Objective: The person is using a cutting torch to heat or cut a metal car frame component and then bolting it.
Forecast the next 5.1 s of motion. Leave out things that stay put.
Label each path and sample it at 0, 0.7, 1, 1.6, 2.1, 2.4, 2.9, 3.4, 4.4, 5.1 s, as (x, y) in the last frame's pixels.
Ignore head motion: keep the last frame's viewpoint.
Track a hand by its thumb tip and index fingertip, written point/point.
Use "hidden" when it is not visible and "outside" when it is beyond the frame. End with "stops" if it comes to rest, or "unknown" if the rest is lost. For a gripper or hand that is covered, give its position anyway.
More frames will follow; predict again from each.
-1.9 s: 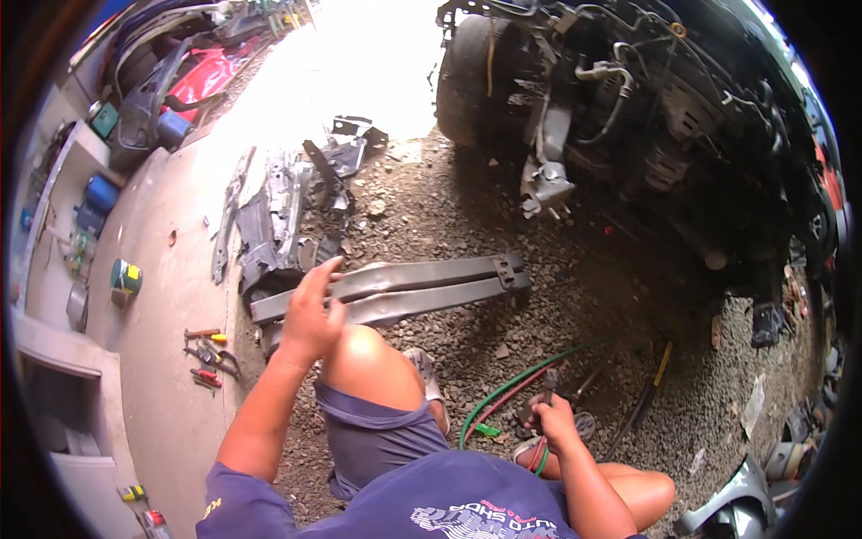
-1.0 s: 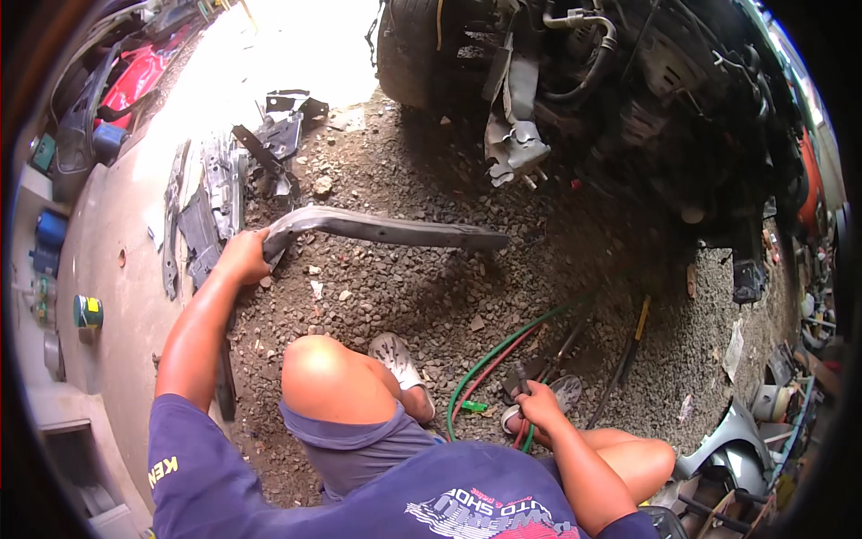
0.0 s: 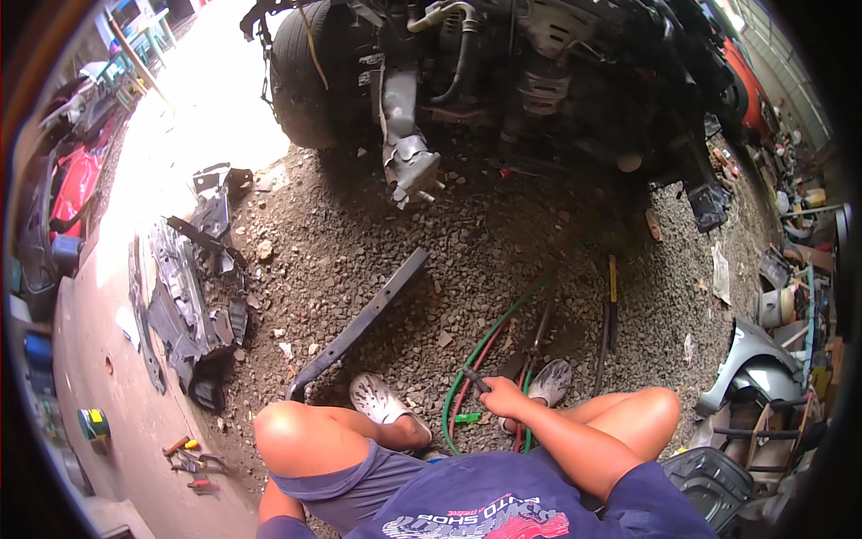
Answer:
gray metal bumper reinforcement beam: (342, 344) (338, 381) (342, 372) (341, 345) (321, 320) (328, 311) (358, 310) (356, 300) (337, 290) (344, 284)
dark socket with extension bar: (475, 380) (379, 410) (372, 400) (372, 397) hidden hidden hidden hidden hidden hidden
left hand: (342, 407)/(324, 401) (248, 441)/(238, 424) (256, 448)/(247, 430) (265, 463)/(259, 442) (250, 467)/(242, 450) (248, 489)/(243, 468) (263, 500)/(263, 480) (254, 502)/(257, 476) (249, 478)/(247, 454) (247, 478)/(247, 446)
right hand: (477, 396)/(476, 394) (368, 418)/(370, 417) (353, 404)/(356, 405) (348, 365)/(346, 348) (321, 348)/(321, 327) (317, 340)/(315, 323) (340, 339)/(338, 324) (331, 339)/(335, 335) (319, 335)/(317, 326) (320, 330)/(321, 304)

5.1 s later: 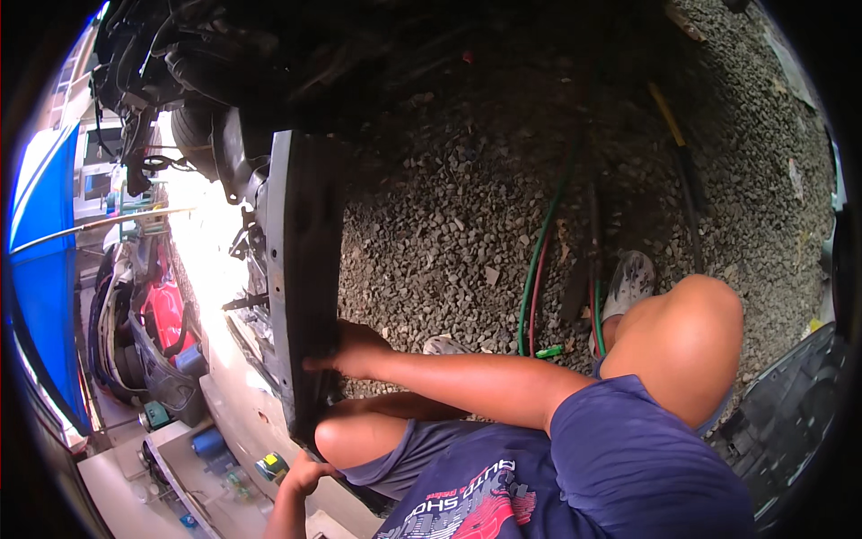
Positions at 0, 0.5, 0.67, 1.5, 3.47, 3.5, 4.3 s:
gray metal bumper reinforcement beam: (302, 323) (307, 333) (300, 339) (296, 355) stops
dark socket with extension bar: hidden (444, 273) (463, 265) (403, 343) (384, 314) (384, 309) (400, 215)
left hand: (338, 475)/(337, 449) (338, 463)/(337, 441) (339, 463)/(338, 448) (313, 444)/(295, 421) (339, 315)/(332, 309) (337, 310)/(329, 302) (312, 468)/(324, 453)
right hand: (309, 365)/(318, 332) (443, 286)/(446, 269) (459, 281)/(462, 257) (403, 353)/(396, 338) (419, 341)/(425, 323) (417, 330)/(422, 313) (399, 230)/(402, 213)

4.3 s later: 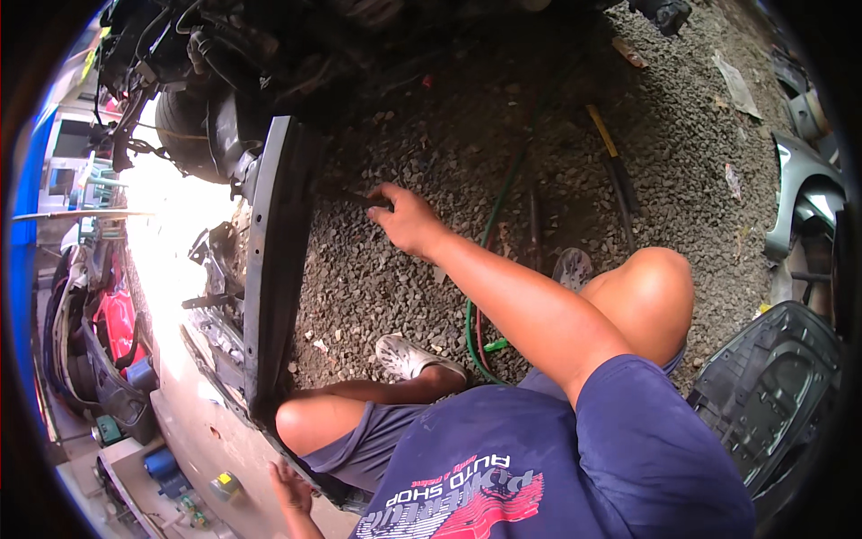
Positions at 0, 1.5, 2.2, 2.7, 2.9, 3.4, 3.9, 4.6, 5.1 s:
gray metal bumper reinforcement beam: (269, 317) (276, 309) (276, 313) (277, 317) (275, 314) (282, 320) (276, 348) (290, 341) (270, 352)
dark socket with extension bar: (370, 201) (335, 201) (338, 197) (333, 187) (333, 181) (343, 180) (352, 169) (357, 159) (356, 158)
left hand: (271, 461)/(282, 449) (293, 460)/(316, 452) (285, 475)/(307, 468) (285, 474)/(308, 468) (291, 474)/(313, 468) (316, 477)/(341, 461) (337, 480)/(347, 457) (365, 474)/(329, 454) (345, 481)/(328, 472)
right hand: (369, 212)/(372, 200) (346, 209)/(350, 208) (348, 205)/(350, 205) (346, 195)/(350, 194) (347, 188)/(351, 188) (351, 187)/(354, 186) (358, 177)/(359, 177) (365, 168)/(370, 170) (361, 165)/(368, 163)

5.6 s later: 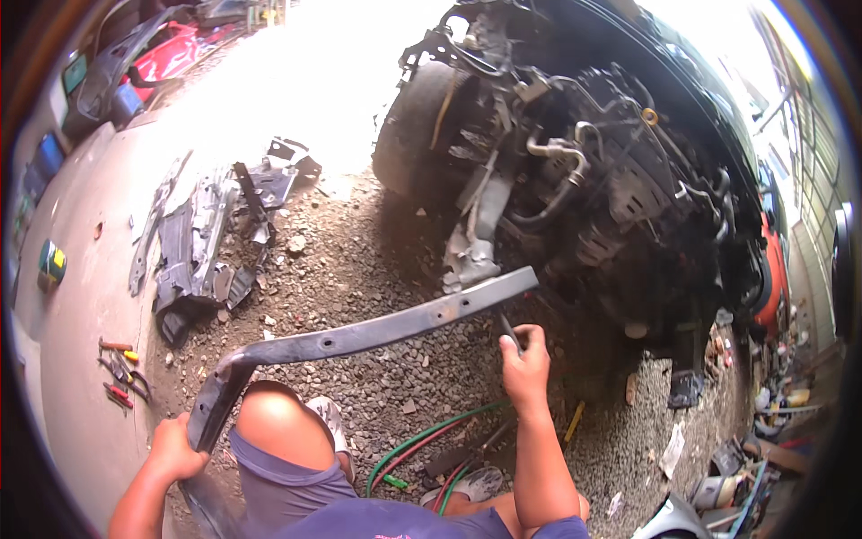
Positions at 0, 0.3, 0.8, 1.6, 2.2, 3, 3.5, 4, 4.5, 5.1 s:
gray metal bumper reinforcement beam: (321, 345) (328, 335) (306, 301) (295, 282) (291, 280) (293, 284) (293, 283) (290, 283) (295, 283) (286, 282)
dark socket with extension bar: (510, 331) (498, 329) (502, 328) (497, 319) (492, 311) (493, 312) (493, 312) (489, 308) hidden hidden
left hand: (205, 456)/(195, 430) (208, 458)/(201, 430) (195, 443)/(192, 425) (191, 449)/(189, 432) (188, 445)/(180, 431) (192, 450)/(185, 435) (193, 448)/(187, 434) (190, 445)/(185, 430) stops
right hand: (509, 338)/(514, 334) (505, 332)/(497, 339) (498, 335)/(505, 333) (502, 317)/(497, 324) (494, 319)/(491, 320) (498, 317)/(495, 318) (494, 320)/(499, 314) (488, 320)/(483, 322) (490, 315)/(482, 314) (490, 322)/(487, 319)

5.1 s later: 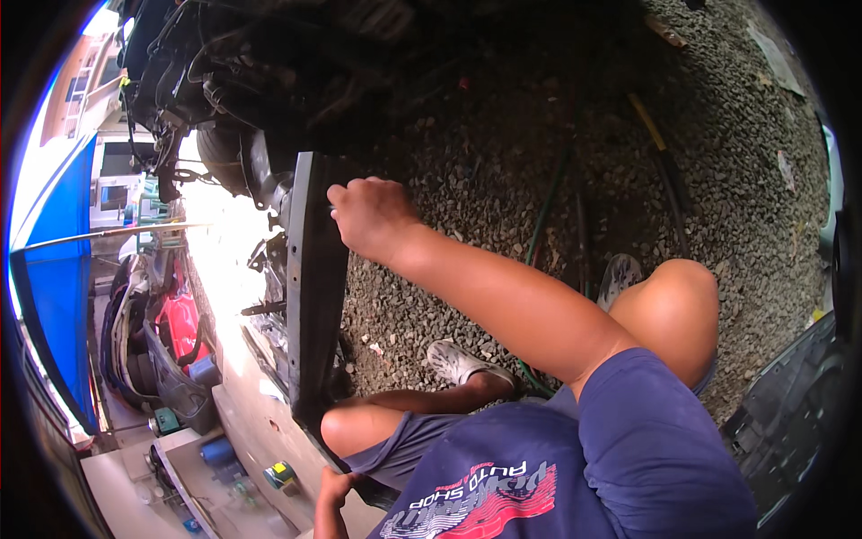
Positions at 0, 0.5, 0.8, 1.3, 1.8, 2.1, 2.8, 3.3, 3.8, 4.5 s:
dark socket with extension bar: hidden (339, 207) (340, 207) (341, 207) (342, 206) (341, 206) (339, 204) (344, 205) (398, 208) (585, 318)
left hand: (362, 475)/(356, 469) (362, 472)/(357, 463) (363, 472)/(357, 464) (362, 474)/(358, 467) (367, 475)/(360, 462) (369, 475)/(361, 461) (365, 479)/(356, 467) (369, 474)/(358, 462) (344, 457)/(329, 451) (414, 293)/(406, 289)
right hand: (344, 218)/(348, 213) (347, 215)/(353, 204) (341, 210)/(354, 214) (338, 205)/(352, 212) (342, 212)/(354, 211) (340, 204)/(354, 214) (341, 215)/(354, 207) (349, 215)/(363, 212) (407, 217)/(415, 208) (583, 323)/(592, 311)

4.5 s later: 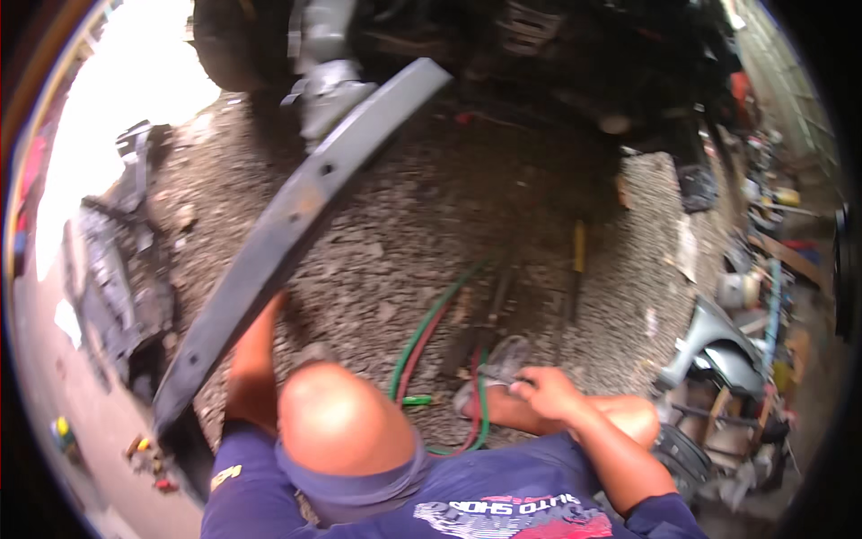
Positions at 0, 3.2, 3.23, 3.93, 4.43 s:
dark socket with extension bar: (508, 383) (391, 372) (389, 371) (407, 368) (364, 460)
left hand: (283, 286)/(275, 277) (357, 338)/(358, 329) (362, 339)/(361, 329) (395, 357)/(389, 326) (430, 467)/(451, 390)
right hand: (510, 387)/(512, 378) (412, 397)/(401, 375) (413, 395)/(398, 374) (422, 383)/(403, 369) (406, 470)/(384, 451)

